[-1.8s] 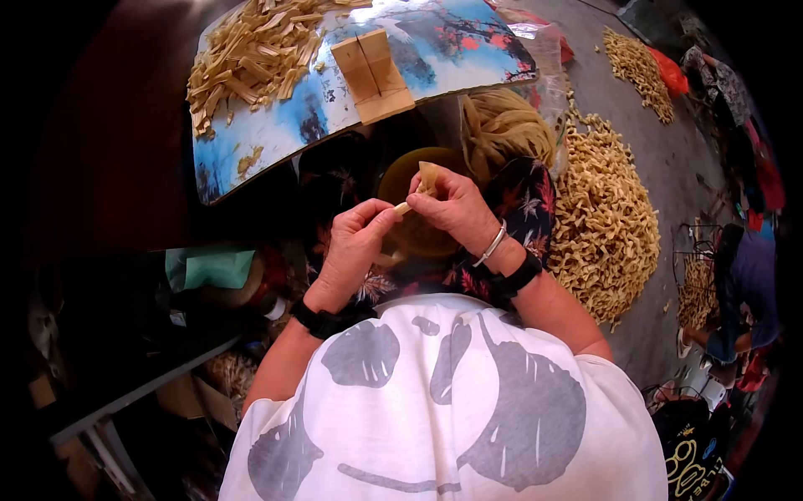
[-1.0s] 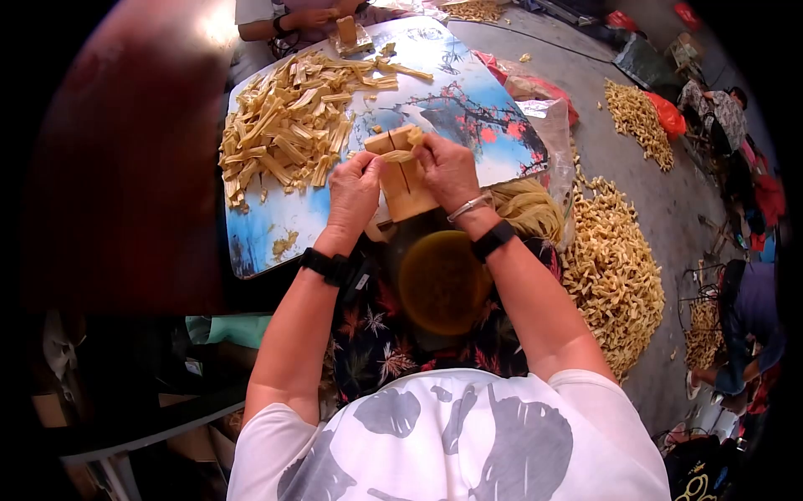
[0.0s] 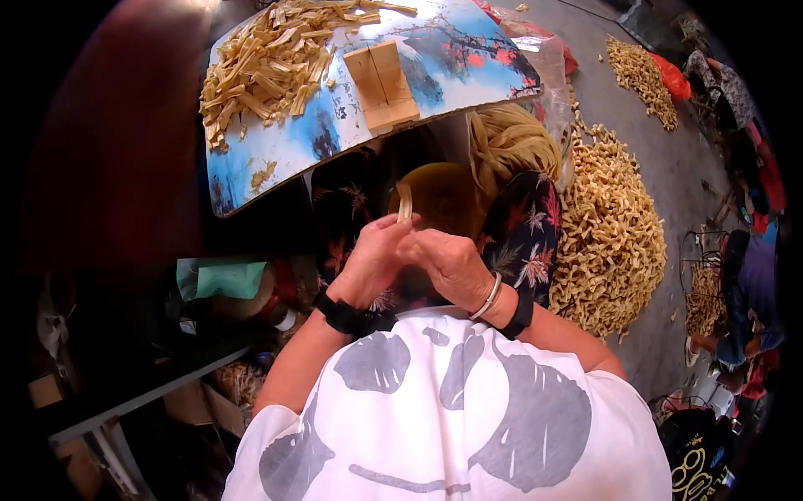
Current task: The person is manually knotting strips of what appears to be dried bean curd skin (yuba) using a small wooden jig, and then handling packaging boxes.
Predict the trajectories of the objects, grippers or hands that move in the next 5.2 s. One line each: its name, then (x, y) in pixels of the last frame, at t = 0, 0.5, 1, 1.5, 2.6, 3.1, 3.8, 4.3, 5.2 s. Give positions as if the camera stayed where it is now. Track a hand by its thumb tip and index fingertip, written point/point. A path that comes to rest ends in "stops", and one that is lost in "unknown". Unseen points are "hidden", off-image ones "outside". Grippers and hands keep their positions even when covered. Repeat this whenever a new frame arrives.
short yuba strip: (405, 210) (426, 235) (416, 228) (417, 221) (407, 219) (393, 111) (368, 93) (403, 145) (433, 233)
yuba knot: hidden hidden hidden hidden hidden hidden (402, 76) (421, 140) (481, 211)
left hand: (408, 214)/(420, 217) (412, 229)/(427, 212) (408, 220)/(415, 206) (391, 210)/(390, 206) (395, 226)/(403, 232) (379, 119)/(375, 118) (359, 97)/(360, 100) (410, 163)/(412, 157) (415, 229)/(424, 216)
right hand: (413, 253)/(411, 245) (432, 211)/(431, 217) (428, 220)/(414, 224) (432, 226)/(436, 227) (419, 200)/(421, 204) (408, 94)/(415, 95) (405, 85)/(408, 84) (413, 159)/(411, 148) (440, 221)/(444, 214)

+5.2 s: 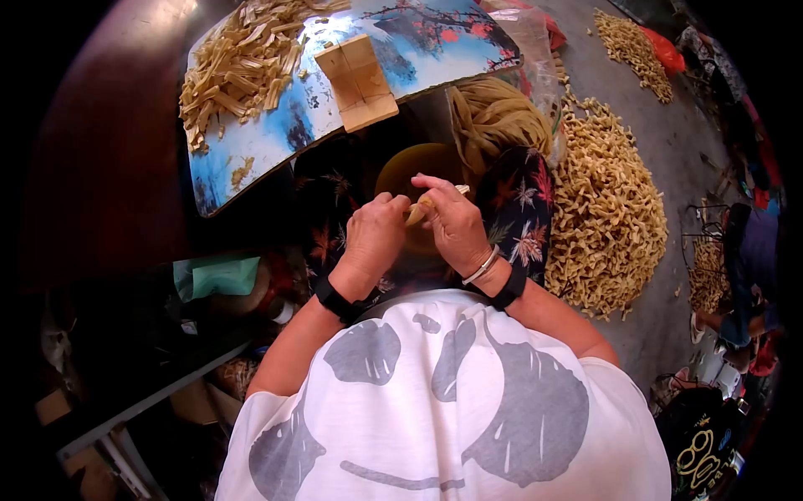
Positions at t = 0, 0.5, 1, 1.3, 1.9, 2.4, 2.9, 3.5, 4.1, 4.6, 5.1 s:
wooden jig with blade: (358, 84) (358, 84) (358, 84) (358, 84) (358, 84) (358, 84) (358, 84) (358, 84) (358, 84) (348, 84) (339, 102)
short yuba strip: (414, 215) (403, 200) (396, 208) (393, 191) (385, 192) (396, 194) (368, 131) (331, 68) (233, 64) hidden hidden
yuba knot: (460, 189) hidden hidden hidden (415, 236) hidden hidden hidden hidden hidden hidden
yuba knot: hidden hidden hidden hidden hidden hidden hidden (377, 57) (427, 180) hidden hidden
left hand: (396, 213)/(405, 198) (393, 203)/(402, 179) (386, 202)/(390, 194) (391, 199)/(398, 189) (378, 194)/(385, 180) (391, 205)/(395, 210) (353, 146)/(352, 147) (326, 73)/(329, 77) (243, 66)/(224, 50) (322, 72)/(325, 70) (310, 98)/(308, 87)
right hand: (418, 203)/(422, 195) (405, 203)/(407, 196) (404, 197)/(396, 206) (397, 195)/(397, 195) (396, 206)/(400, 196) (389, 201)/(393, 198) (382, 113)/(380, 121) (379, 59)/(379, 57) (438, 178)/(432, 174) (494, 142)/(494, 135) (502, 122)/(505, 122)

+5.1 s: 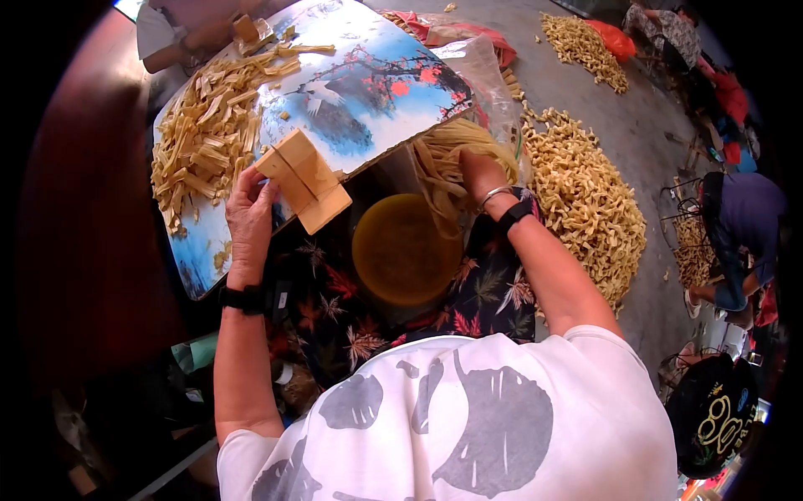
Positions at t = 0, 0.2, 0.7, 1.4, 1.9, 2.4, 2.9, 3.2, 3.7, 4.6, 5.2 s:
long yuba strip: hidden (474, 153) (494, 150) (443, 183) (502, 159) (506, 317) (502, 272) (508, 302) (401, 222) (438, 253) (398, 293)
left hand: (274, 178)/(271, 166) (254, 204)/(245, 189) (368, 270)/(375, 260) (380, 283)/(386, 275) (396, 275)/(400, 271) (435, 187)/(459, 203) (497, 333)/(495, 331) (477, 304)/(461, 299) (416, 220)/(432, 218) (398, 269)/(388, 255) (392, 272)/(398, 270)
right hand: (464, 163)/(467, 161) (476, 152)/(480, 148) (518, 142)/(521, 132) (450, 182)/(451, 177) (531, 157)/(524, 172) (585, 433)/(575, 431) (484, 189)/(463, 197) (518, 199)/(501, 199) (396, 286)/(389, 267) (474, 193)/(464, 208) (402, 288)/(402, 285)

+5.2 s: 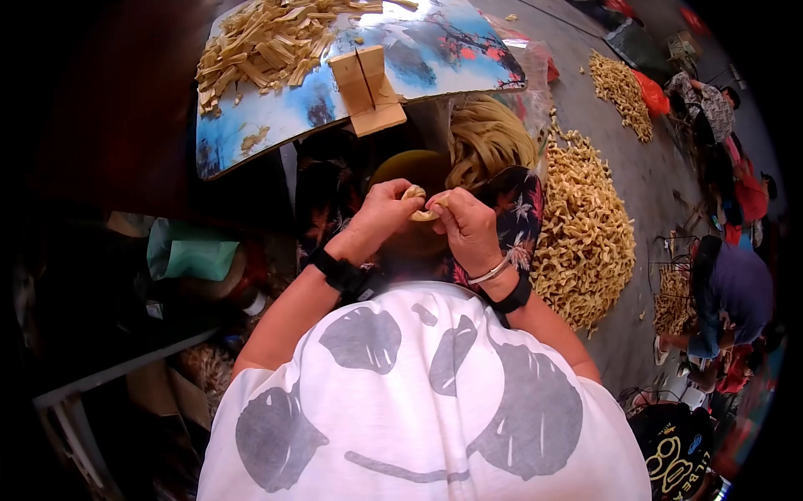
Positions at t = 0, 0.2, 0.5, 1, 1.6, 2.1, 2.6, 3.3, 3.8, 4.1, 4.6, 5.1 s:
long yuba strip: (423, 217) (424, 213) (415, 207) (406, 207) (415, 195) (401, 189) (398, 192) (364, 96) (336, 137) (346, 138) (351, 134) (319, 144)
yuba knot: hidden hidden hidden hidden hidden hidden hidden hidden (382, 69) (374, 74) (366, 68) (398, 96)
left hand: (419, 199)/(424, 201) (414, 203)/(421, 198) (407, 200)/(422, 184) (402, 201)/(422, 182) (389, 187)/(390, 186) (403, 196)/(401, 182) (388, 191)/(393, 196) (352, 100)/(350, 103) (345, 76)/(346, 78) (363, 72)/(364, 76) (361, 67)/(359, 68) (280, 68)/(282, 66)
right hand: (435, 205)/(434, 204) (439, 190)/(433, 193) (414, 187)/(422, 188) (412, 195)/(403, 203) (429, 188)/(426, 198) (413, 182)/(416, 177) (402, 179)/(409, 180) (397, 76)/(395, 84) (387, 78)/(393, 75) (377, 81)/(386, 80) (373, 73)/(374, 71) (402, 100)/(405, 99)

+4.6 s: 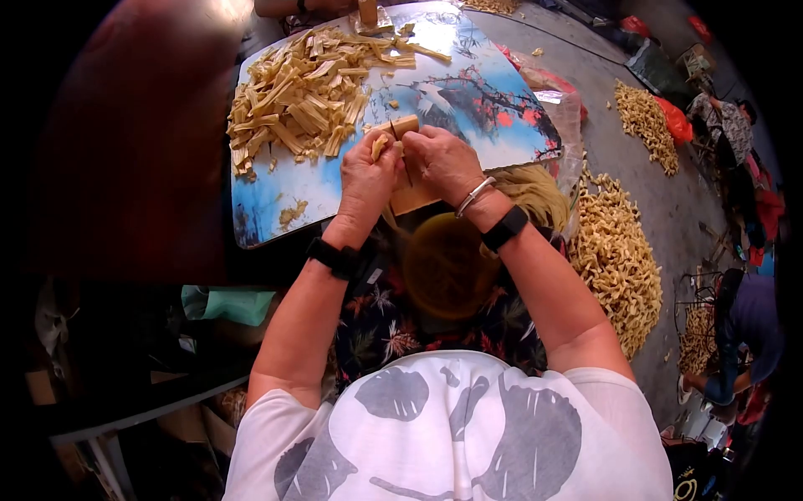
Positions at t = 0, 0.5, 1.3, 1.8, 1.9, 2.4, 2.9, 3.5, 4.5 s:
long yuba strip: (390, 219) (359, 224) (397, 266) (373, 259) (357, 236) (403, 256) (450, 277) (449, 291) (452, 273)
yuba knot: (404, 147) (437, 181) (421, 213) (457, 227) (467, 233) (456, 259) (468, 311) hidden hidden
left hand: (398, 145)/(396, 147) (315, 142)/(317, 139) (417, 199)/(414, 203) (362, 173)/(358, 188) (311, 144)/(315, 142) (448, 252)/(443, 237) (451, 276)/(459, 277) (437, 284)/(448, 266) (431, 275)/(433, 263)
right hand: (411, 151)/(411, 149) (441, 186)/(444, 183) (430, 213)/(425, 215) (463, 219)/(457, 221) (474, 227)/(467, 228) (436, 262)/(431, 222) (454, 315)/(454, 308) (453, 282)/(447, 285) (460, 289)/(465, 284)

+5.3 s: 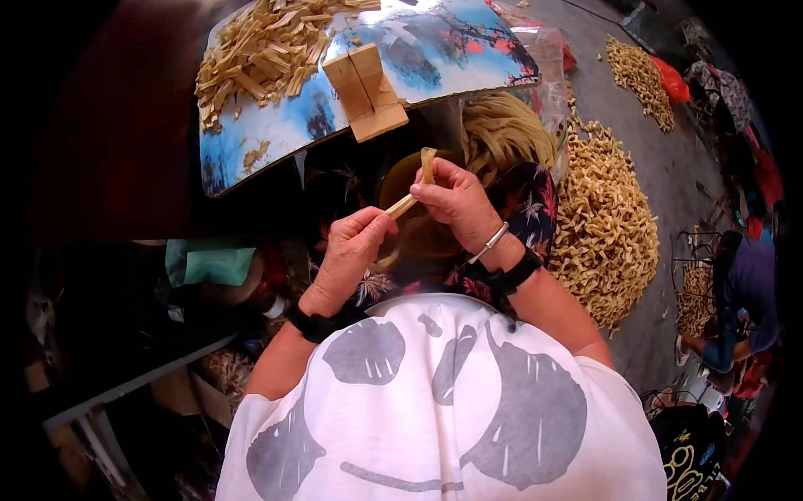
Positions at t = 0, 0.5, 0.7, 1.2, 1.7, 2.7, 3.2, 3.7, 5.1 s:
long yuba strip: (400, 208) (349, 170) (348, 149) (354, 160) (367, 151) (328, 148) (398, 200) (422, 227) (402, 208)
yuba knot: hidden hidden hidden (390, 90) (372, 88) (418, 140) (415, 188) hidden hidden
left hand: (388, 216)/(395, 230) (344, 110)/(347, 118) (338, 77)/(338, 83) (345, 98)/(353, 92) (362, 88)/(362, 90) (284, 102)/(295, 98) (392, 199)/(406, 216) (409, 218)/(415, 212) (390, 200)/(392, 197)
right hand: (414, 188)/(415, 185) (385, 86)/(389, 94) (380, 59)/(386, 60) (397, 98)/(405, 99) (379, 88)/(387, 89) (424, 144)/(426, 138) (405, 195)/(402, 188) (440, 223)/(435, 213) (416, 209)/(418, 212)

